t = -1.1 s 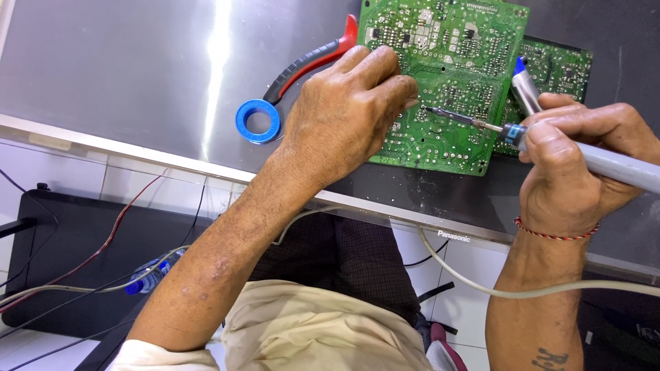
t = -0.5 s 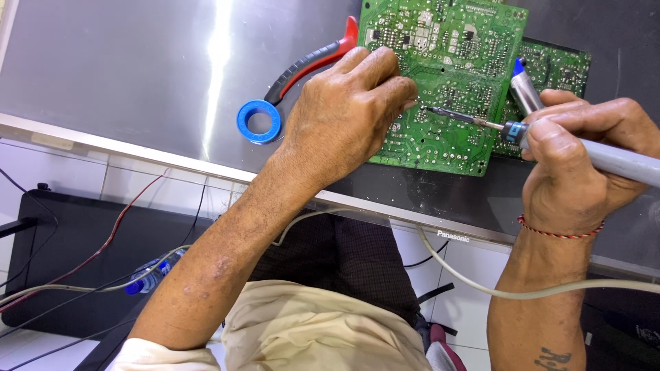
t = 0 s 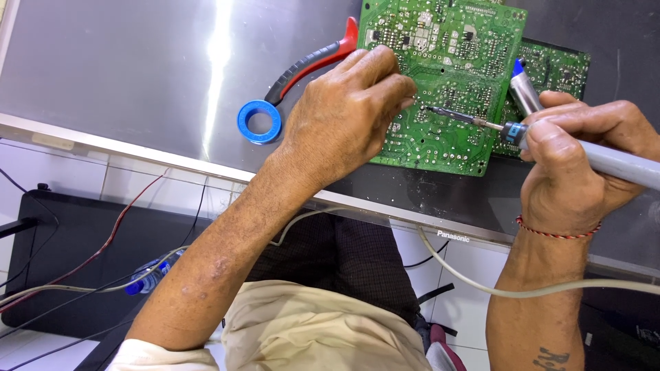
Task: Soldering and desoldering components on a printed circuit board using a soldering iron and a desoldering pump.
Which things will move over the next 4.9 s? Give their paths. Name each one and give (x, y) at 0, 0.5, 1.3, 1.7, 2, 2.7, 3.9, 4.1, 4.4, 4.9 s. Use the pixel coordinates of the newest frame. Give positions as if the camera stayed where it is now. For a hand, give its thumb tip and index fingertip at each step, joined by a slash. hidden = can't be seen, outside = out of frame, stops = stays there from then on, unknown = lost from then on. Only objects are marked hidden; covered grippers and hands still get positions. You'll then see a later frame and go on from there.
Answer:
soldering iron with grey handle: (547, 141) (548, 146) (539, 153) stops
left hand: (411, 97)/(403, 93) (410, 94)/(400, 93) (397, 104)/(398, 103) (398, 104)/(398, 102) (398, 104)/(398, 104) (398, 104)/(399, 107) (402, 105)/(399, 106) stops
right hand: (547, 125)/(555, 131) (549, 132)/(556, 137) (538, 138)/(550, 142) (539, 135)/(548, 140) stops

